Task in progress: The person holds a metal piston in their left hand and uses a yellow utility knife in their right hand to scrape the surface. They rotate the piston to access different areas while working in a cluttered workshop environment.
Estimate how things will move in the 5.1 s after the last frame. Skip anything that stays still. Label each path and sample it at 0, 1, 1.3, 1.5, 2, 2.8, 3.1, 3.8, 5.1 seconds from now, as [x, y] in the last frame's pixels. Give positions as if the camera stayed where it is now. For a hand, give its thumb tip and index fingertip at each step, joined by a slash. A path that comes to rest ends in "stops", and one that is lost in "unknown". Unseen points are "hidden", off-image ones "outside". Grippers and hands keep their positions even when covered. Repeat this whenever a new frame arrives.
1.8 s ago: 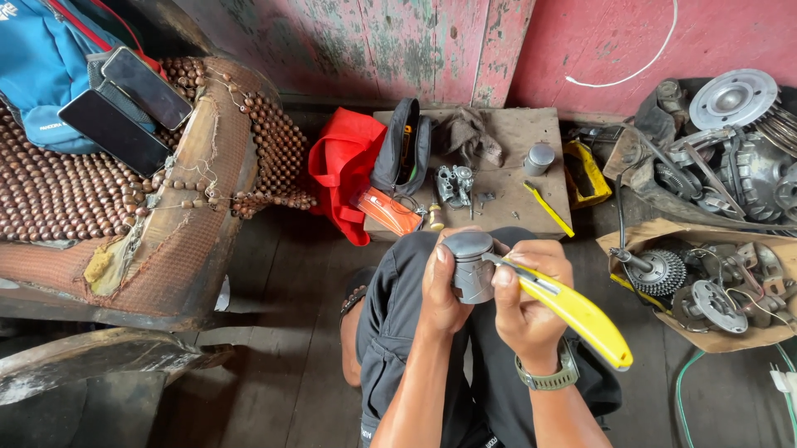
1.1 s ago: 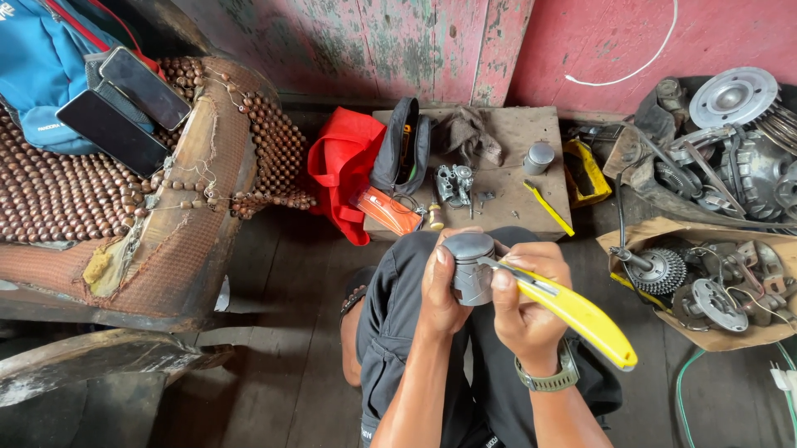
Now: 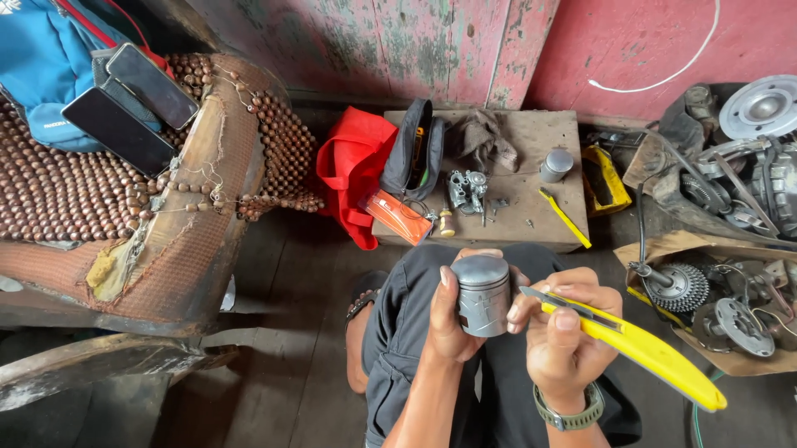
yellow utility knife: [629, 343] [602, 352] [610, 349] [599, 353] [605, 350] [614, 348] [619, 347] [599, 362] [615, 351]
left hand: [445, 269]/[499, 260] [447, 271]/[501, 248] [446, 271]/[504, 244] [445, 268]/[505, 245] [446, 268]/[505, 245] [445, 268]/[509, 244] [444, 270]/[509, 245] [446, 267]/[512, 250] [445, 270]/[497, 261]
right hand: [564, 311]/[564, 294] [534, 312]/[545, 295] [535, 308]/[546, 299] [529, 313]/[539, 301] [529, 306]/[544, 296] [536, 307]/[545, 297] [539, 305]/[548, 297] [526, 319]/[538, 302] [542, 311]/[553, 295]

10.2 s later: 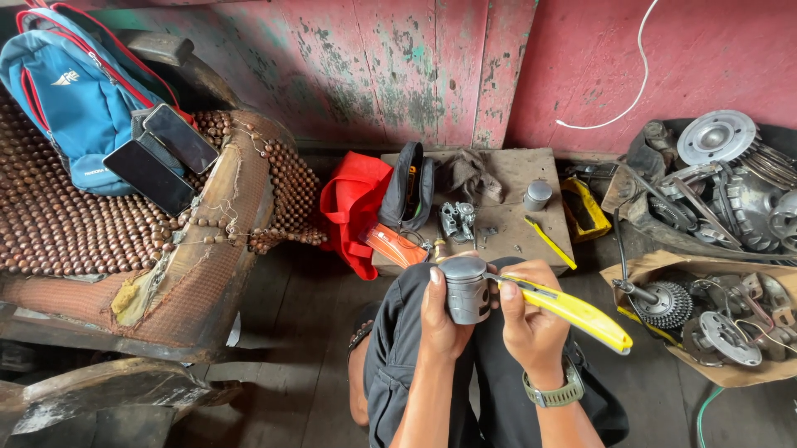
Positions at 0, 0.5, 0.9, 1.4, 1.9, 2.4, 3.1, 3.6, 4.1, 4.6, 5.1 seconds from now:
left hand: [436, 269]/[477, 257] [435, 269]/[476, 258] [435, 270]/[479, 257] [432, 269]/[480, 259] [433, 267]/[481, 259] [435, 269]/[481, 259] [436, 269]/[480, 259] [443, 270]/[478, 258] [442, 273]/[470, 250] [443, 273]/[473, 252] [453, 271]/[477, 257]

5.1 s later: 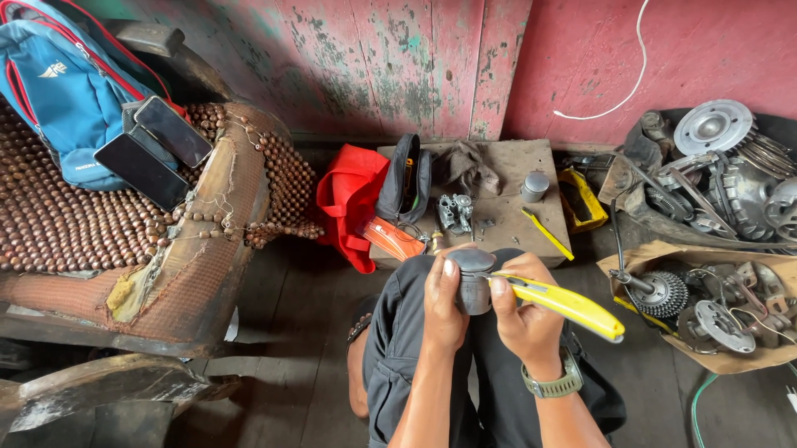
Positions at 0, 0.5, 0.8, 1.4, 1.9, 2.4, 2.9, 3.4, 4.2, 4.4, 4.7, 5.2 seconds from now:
yellow utility knife: [563, 302] [569, 301] [565, 301] [568, 301] [579, 296] [582, 294] [583, 295] [576, 301] [568, 304] [560, 309] [579, 300] [562, 310]
left hand: [452, 262]/[476, 248] [456, 282]/[473, 249] [464, 284]/[474, 248] [467, 282]/[471, 246] [475, 283]/[471, 240] [482, 291]/[470, 242] [491, 291]/[469, 247] [487, 288]/[459, 242] stops
right hand: [498, 280]/[500, 278] [508, 276]/[508, 275] [504, 278]/[506, 275] [508, 275]/[508, 274] [516, 272]/[515, 272] [519, 270]/[516, 274] [520, 271]/[519, 269] [515, 273]/[515, 277] [511, 274]/[511, 276] [502, 278]/[507, 280] [518, 273]/[515, 274] [504, 279]/[508, 278]

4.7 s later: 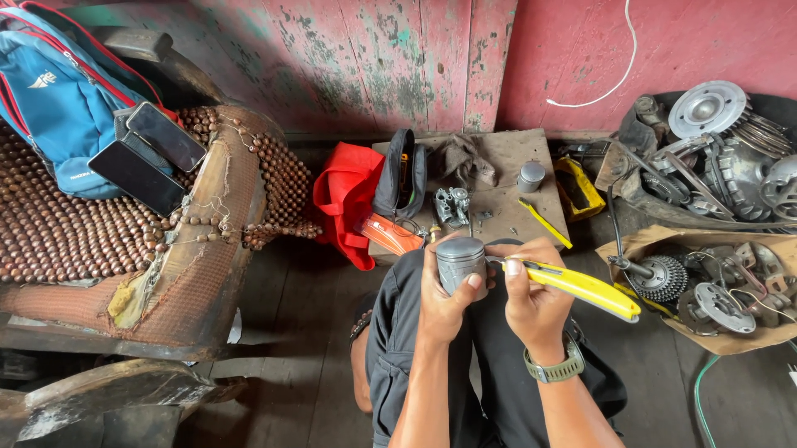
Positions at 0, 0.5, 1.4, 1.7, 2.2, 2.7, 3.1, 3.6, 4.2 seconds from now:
yellow utility knife: [573, 285] [556, 296] [565, 288] [560, 292] [562, 288] [560, 287] [552, 293] [557, 289] [573, 281]
left hand: [478, 277]/[459, 235] [479, 278]/[455, 235] [484, 280]/[452, 233] [491, 283]/[457, 233] [493, 278]/[455, 231] [493, 277]/[452, 230] [492, 276]/[450, 230] [495, 277]/[453, 231] [498, 280]/[457, 231]
right hand: [512, 261]/[509, 262] [497, 267]/[501, 266] [503, 261]/[505, 264] [497, 266]/[500, 267] [502, 262]/[503, 263] [501, 261]/[501, 261] [491, 267]/[497, 267] [494, 264]/[498, 265] [512, 259]/[510, 262]

